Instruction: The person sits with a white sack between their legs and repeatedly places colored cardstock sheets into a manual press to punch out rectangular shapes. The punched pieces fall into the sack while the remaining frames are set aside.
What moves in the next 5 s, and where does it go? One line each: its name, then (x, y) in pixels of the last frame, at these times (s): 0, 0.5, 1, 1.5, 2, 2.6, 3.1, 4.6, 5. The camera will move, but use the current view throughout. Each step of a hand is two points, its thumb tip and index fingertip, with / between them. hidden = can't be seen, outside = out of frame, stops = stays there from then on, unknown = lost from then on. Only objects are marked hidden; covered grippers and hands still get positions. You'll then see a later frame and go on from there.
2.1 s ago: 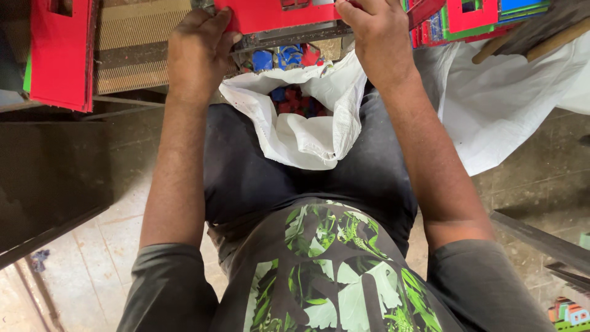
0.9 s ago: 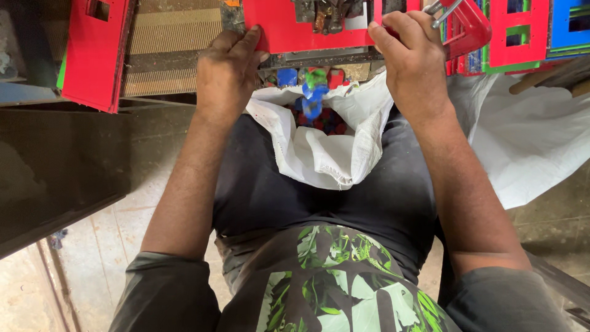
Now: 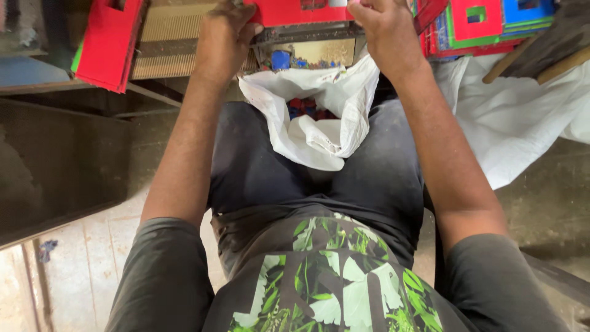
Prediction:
red cardstock sheet with windows: (302, 9) (332, 82) (521, 44) (507, 18) outside stops
red cardstock sheet with windows: (109, 39) (109, 39) (109, 39) (109, 39) (151, 48) (196, 59) (316, 43) (319, 10) (316, 31)
left hand: (257, 28)/(253, 8) (248, 75)/(247, 61) (243, 9)/(244, 5) (233, 15)/(243, 6) unknown
right hand: (365, 18)/(356, 12) (386, 100)/(378, 89) (519, 93)/(525, 73) (467, 12)/(470, 14) (495, 43)/(486, 43) (356, 105)/(361, 80) (360, 67)/(360, 48) (343, 112)/(343, 100) (348, 109)/(347, 97)

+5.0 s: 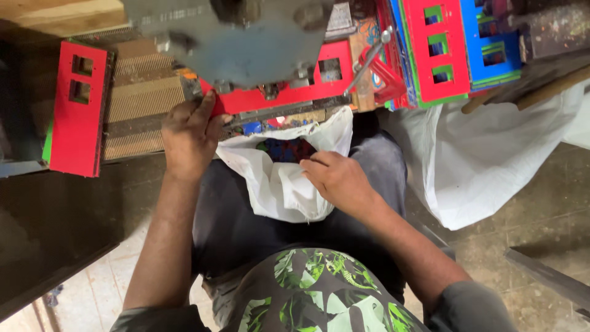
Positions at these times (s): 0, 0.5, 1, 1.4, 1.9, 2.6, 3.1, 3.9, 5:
red cardstock sheet with windows: (277, 90) hidden hidden hidden (283, 132) (272, 154) (236, 175) (249, 173) (459, 83)
red cardstock sheet with windows: (79, 109) (79, 109) (79, 109) (79, 109) (79, 109) (79, 109) (79, 109) hidden (72, 96)
left hand: (227, 118)/(211, 94) (223, 132)/(215, 124) (218, 141)/(208, 132) (216, 143)/(205, 129) (229, 166)/(213, 143) (216, 177)/(190, 161) (184, 135)/(197, 145) (205, 117)/(213, 134) (100, 144)/(57, 136)
right hand: (306, 176)/(303, 165) (333, 134)/(337, 113) (349, 127)/(341, 113) (355, 132)/(343, 114) (333, 157)/(329, 140) (318, 178)/(318, 165) (289, 203)/(287, 194) (259, 172)/(260, 177) (428, 136)/(465, 111)

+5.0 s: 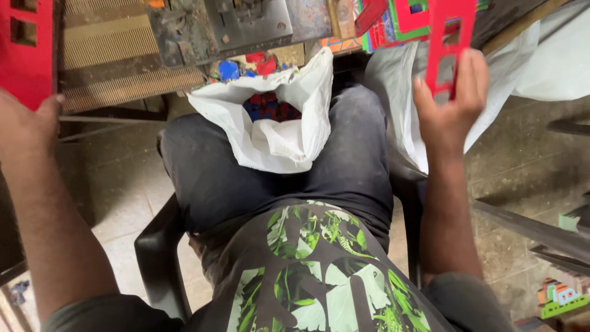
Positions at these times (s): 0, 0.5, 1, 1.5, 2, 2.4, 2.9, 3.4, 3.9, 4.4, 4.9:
red cardstock sheet with windows: (450, 28) outside (436, 2) stops
red cardstock sheet with windows: (26, 48) (25, 52) (252, 85) (278, 54) (275, 56) (274, 44) (260, 19) (272, 18) (271, 21) (271, 18) (269, 23)
left hand: (64, 108)/(11, 97) (56, 123)/(1, 108) (214, 136)/(186, 95) (249, 99)/(225, 56) (226, 96)/(211, 73) (224, 87)/(209, 66) (221, 52)/(206, 31) (221, 53)/(206, 29) (221, 55)/(205, 30) (221, 54)/(202, 28) (220, 54)/(200, 28)
right hand: (418, 86)/(456, 57) (393, 4)/outside (306, 116)/(305, 90) (329, 78)/(318, 61) (328, 75)/(318, 59) (329, 68)/(317, 52) (335, 34)/(322, 17) stops

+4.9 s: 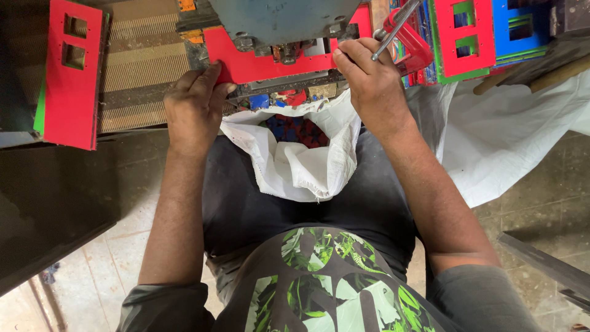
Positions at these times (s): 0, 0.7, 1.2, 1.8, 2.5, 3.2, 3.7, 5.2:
red cardstock sheet with windows: (281, 63) (286, 57) (463, 107) (451, 33) (474, 48) stops
red cardstock sheet with windows: (73, 75) (73, 75) (88, 69) (93, 96) (288, 99) (295, 84) (295, 76) (293, 49)
left hand: (235, 83)/(216, 60) (235, 87)/(227, 66) (116, 123)/(64, 113) (103, 156)/(54, 150) (239, 135)/(212, 104) (244, 119)/(224, 94) (236, 105)/(230, 84) (237, 74)/(228, 52)
right hand: (346, 68)/(336, 52) (350, 74)/(333, 57) (475, 167)/(480, 157) (441, 41)/(451, 37) (355, 110)/(344, 97) (355, 101)/(349, 88) (357, 90)/(347, 76) (357, 59)/(355, 46)

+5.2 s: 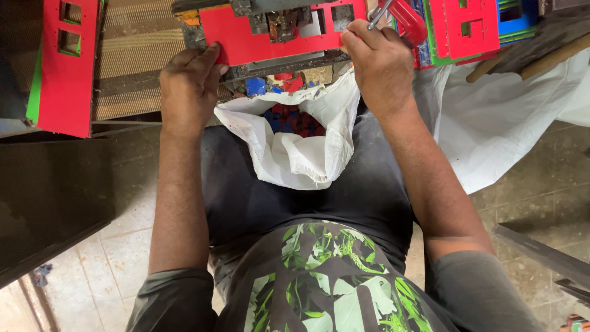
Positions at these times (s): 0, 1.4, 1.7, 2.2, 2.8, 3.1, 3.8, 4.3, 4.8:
red cardstock sheet with windows: (281, 39) (279, 42) (298, 43) (521, 64) (457, 26) (476, 31) stops
red cardstock sheet with windows: (68, 63) (68, 63) (68, 63) (66, 64) (102, 103) (200, 119) (279, 97) (288, 79) (286, 61)
left hand: (226, 66)/(216, 44) (230, 65)/(220, 41) (242, 74)/(234, 50) (95, 134)/(55, 129) (103, 177)/(60, 159) (166, 173)/(130, 131) (231, 124)/(216, 90) (242, 106)/(224, 80) (234, 86)/(227, 63)
right hand: (347, 49)/(345, 36) (358, 51)/(344, 37) (361, 57)/(353, 51) (491, 130)/(507, 113) (443, 38)/(461, 32) (318, 136)/(314, 105) (350, 100)/(341, 88) (356, 88)/(347, 74) (358, 73)/(349, 56)

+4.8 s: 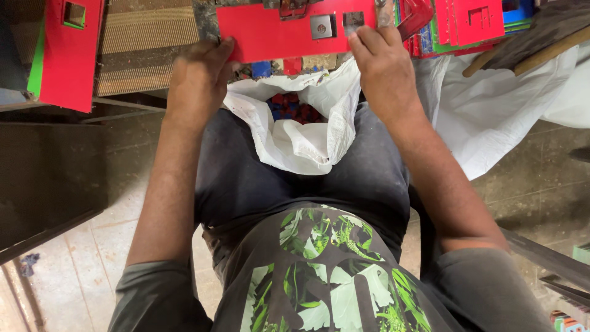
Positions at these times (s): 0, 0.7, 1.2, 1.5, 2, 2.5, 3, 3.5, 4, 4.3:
red cardstock sheet with windows: (295, 30) (294, 13) (292, 11) (291, 11) (293, 9) (291, 13) (292, 16) (413, 89) (464, 18) (471, 20)
red cardstock sheet with windows: (70, 46) (70, 46) (70, 46) (70, 46) (70, 46) (70, 46) (70, 46) (71, 44) (64, 40) (98, 82)
left hand: (237, 63)/(231, 39) (235, 45)/(229, 18) (235, 43)/(227, 15) (236, 43)/(225, 15) (235, 47)/(225, 18) (234, 44)/(225, 16) (234, 35)/(234, 10) (95, 99)/(44, 79) (85, 112)/(41, 99) (107, 164)/(49, 143)
right hand: (362, 54)/(354, 36) (358, 29)/(359, 19) (361, 26)/(362, 16) (362, 26)/(362, 17) (355, 29)/(360, 19) (353, 38)/(350, 18) (354, 31)/(358, 22) (439, 134)/(452, 122) (456, 28)/(473, 31) (463, 20)/(487, 10)

